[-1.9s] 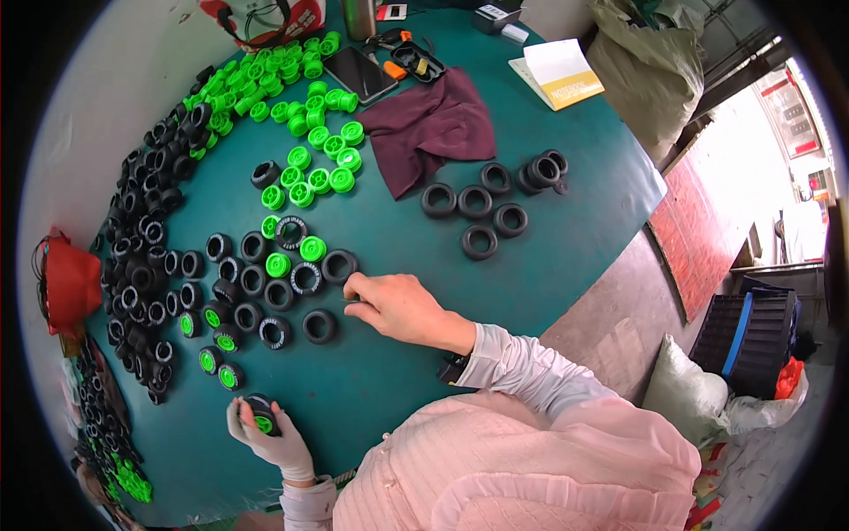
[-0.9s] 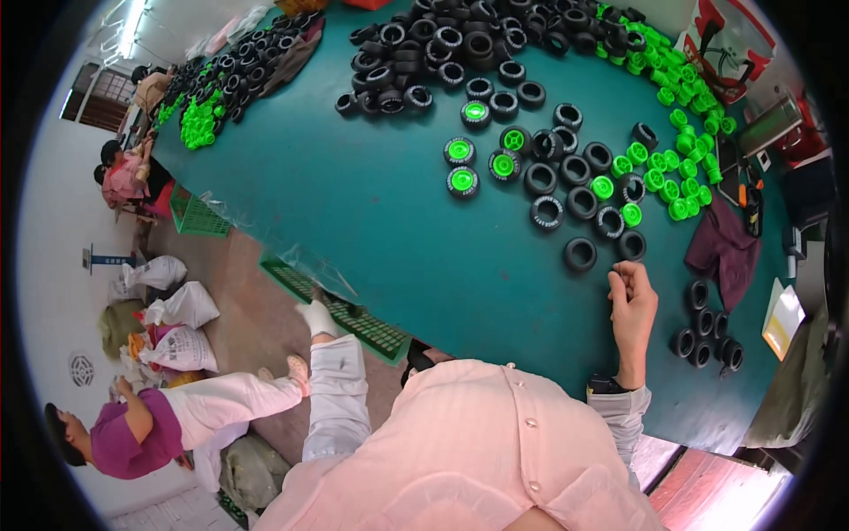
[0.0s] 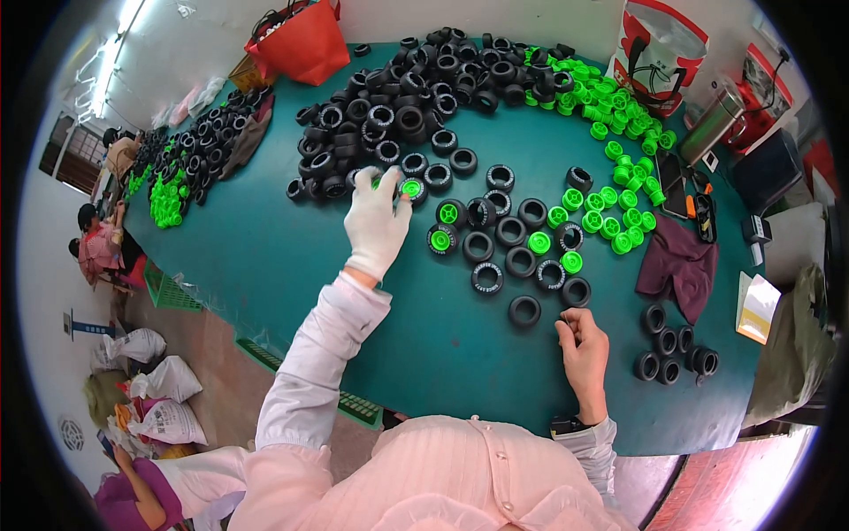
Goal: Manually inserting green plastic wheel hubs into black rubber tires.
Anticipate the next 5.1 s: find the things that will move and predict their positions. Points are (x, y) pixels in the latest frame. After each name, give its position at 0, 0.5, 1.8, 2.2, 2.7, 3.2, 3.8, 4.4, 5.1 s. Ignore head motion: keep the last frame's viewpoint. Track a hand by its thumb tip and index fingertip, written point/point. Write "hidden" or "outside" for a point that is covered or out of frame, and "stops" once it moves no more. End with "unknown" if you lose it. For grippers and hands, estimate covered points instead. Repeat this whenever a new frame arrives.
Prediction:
bunch of black wheels with green hubs: (389, 185) (277, 261) hidden hidden hidden hidden hidden hidden hidden
pair of black wheels with green hubs: (446, 227) (446, 227) (309, 245) (274, 377) hidden hidden hidden hidden hidden
black tire with white lettering: hidden hidden hidden (301, 237) (318, 235) (433, 272) stops
plain black rubber tire: hidden hidden hidden hidden hidden hidden (435, 172) (468, 312) (471, 320)
left hand: (407, 198)/(397, 174) (297, 259)/(274, 248) (315, 251)/(296, 225) (277, 372)/(266, 367) (328, 243)/(306, 224) (427, 241)/(416, 207) (433, 194)/(433, 152) (488, 344)/(457, 292) (469, 341)/(458, 302)

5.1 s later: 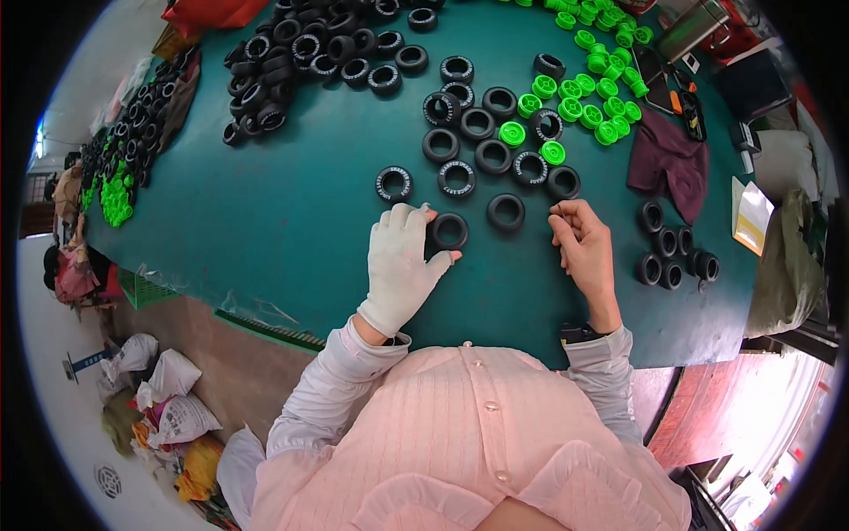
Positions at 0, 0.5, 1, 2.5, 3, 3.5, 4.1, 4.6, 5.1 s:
black tire with white lettering: (394, 185) (423, 187) stops
yellow-handled screwdriver: (560, 214) (561, 212) (580, 214) hidden hidden hidden hidden (585, 226) (583, 224)
left hand: (450, 255)/(431, 212) (407, 209)/(405, 175) (401, 219)/(405, 182) unknown
right hand: (552, 218)/(553, 214) (555, 218)/(556, 212) (569, 218)/(567, 212) unknown

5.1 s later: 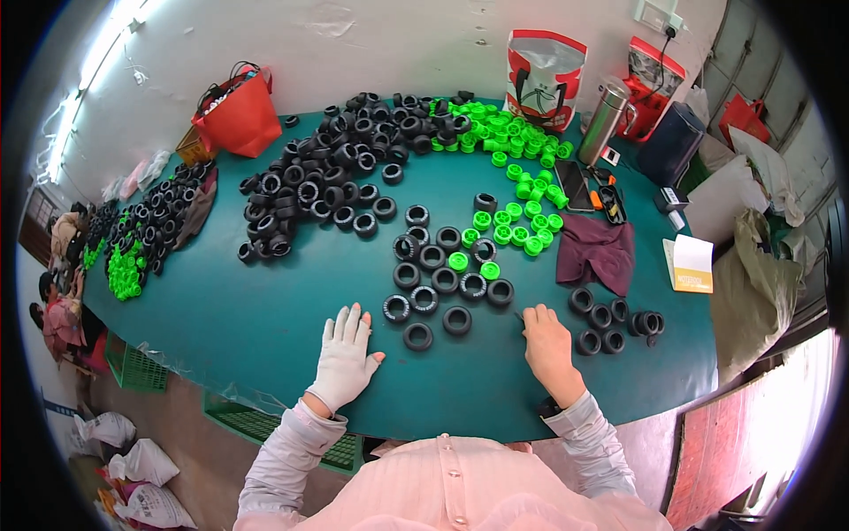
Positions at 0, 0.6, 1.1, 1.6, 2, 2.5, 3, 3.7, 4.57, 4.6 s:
yellow-handled screwdriver: (521, 319) (543, 344) stops
heap of black tires mixed with green hubs: (418, 125) (418, 125) (418, 125) (418, 125) (418, 125) (418, 125) (418, 125) (435, 152) (436, 216) (437, 218)
right hand: (531, 336)/(530, 322) (582, 190)/(579, 172) (567, 213)/(570, 203) (527, 318)/(535, 292) (528, 242)/(528, 227) (494, 120)/(496, 115) (472, 105)/(479, 99) (441, 128)/(451, 118) (447, 184)/(454, 164) (447, 186)/(454, 166)

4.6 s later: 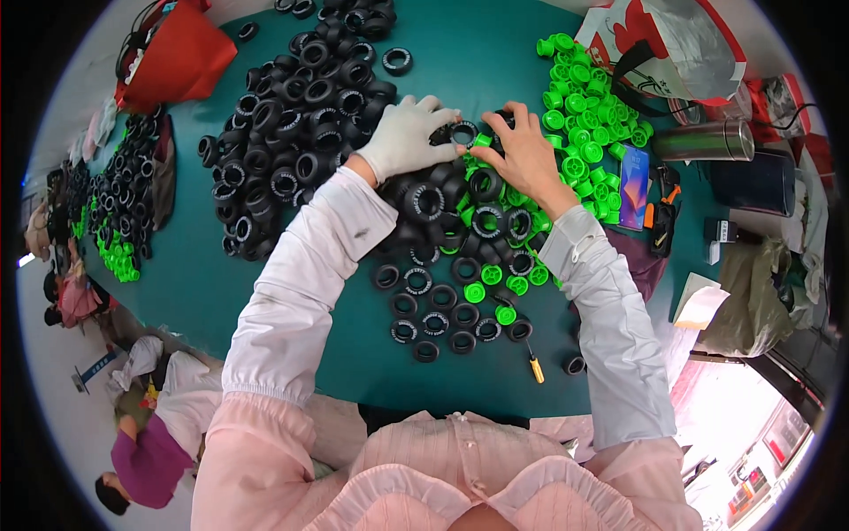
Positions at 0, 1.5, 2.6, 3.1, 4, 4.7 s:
heap of black tires mixed with green hubs: (455, 207) (443, 264) (443, 264) (443, 264) (443, 264) hidden
heap of black rubber tires: (332, 73) (332, 73) (347, 65) (356, 91) (424, 203) (447, 261)
left hand: (459, 151)/(455, 119) (377, 286)/(342, 265) (298, 21)/outside (351, 30)/(342, 18) (423, 167)/(412, 141) (440, 284)/(440, 259)
right hand: (473, 152)/(488, 118) (545, 302)/(563, 280) (374, 1)/outside (348, 23)/(374, 23) (444, 163)/(455, 169) (459, 265)/(480, 235)

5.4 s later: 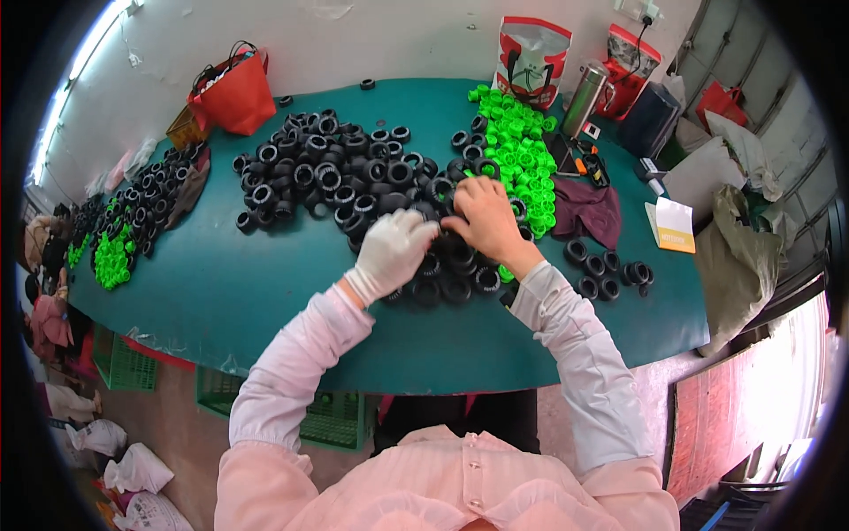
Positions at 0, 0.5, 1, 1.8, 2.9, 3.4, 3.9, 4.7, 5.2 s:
heap of black rubber tires: (440, 246) (431, 243) (413, 256) (426, 244) stops
heap of green plastic hubs: (519, 153) (519, 153) (519, 153) (519, 153) (499, 150) (492, 172) (497, 187) (521, 176) (511, 183)
left hand: (424, 244)/(433, 230) (416, 265)/(428, 232) (394, 303)/(363, 249) (314, 239)/(292, 218) (478, 88)/(464, 85) (488, 107)/(488, 111) (471, 125)/(460, 130) (476, 206)/(489, 170) (408, 327)/(423, 294)
right hand: (446, 225)/(459, 203) (438, 235)/(434, 204) (428, 289)/(407, 238) (428, 234)/(428, 208) (524, 113)/(530, 114) (493, 107)/(498, 119) (469, 113)/(477, 133) (493, 177)/(505, 170) (450, 253)/(461, 227)

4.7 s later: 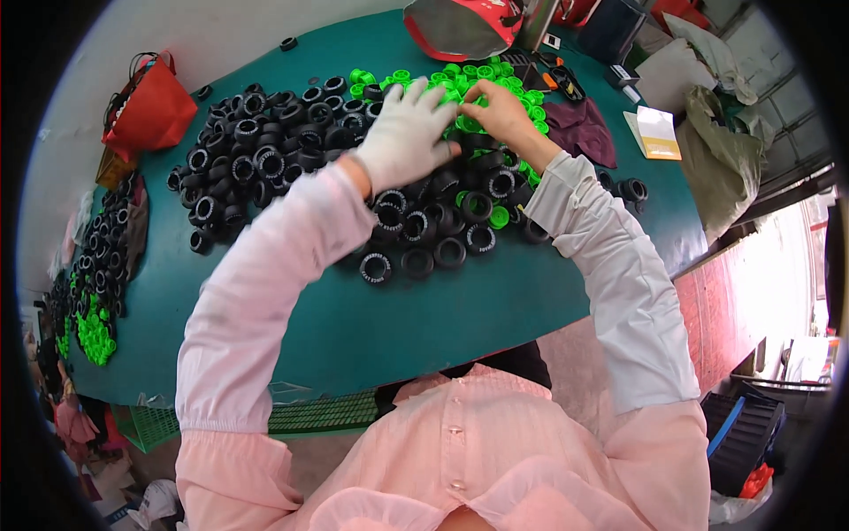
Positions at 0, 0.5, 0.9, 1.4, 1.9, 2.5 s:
red and white tote bag: (462, 27) (462, 27) (473, 19) outside (369, 1) (370, 15)
left hand: (448, 150)/(455, 107) (408, 305)/(415, 267) (381, 332)/(349, 318) (378, 329)/(351, 312) (361, 350)/(335, 334) (368, 351)/(345, 337)
right hand: (459, 111)/(469, 100) (431, 211)/(438, 180) (490, 49)/(504, 31) outside outside (446, 47)/(442, 39)

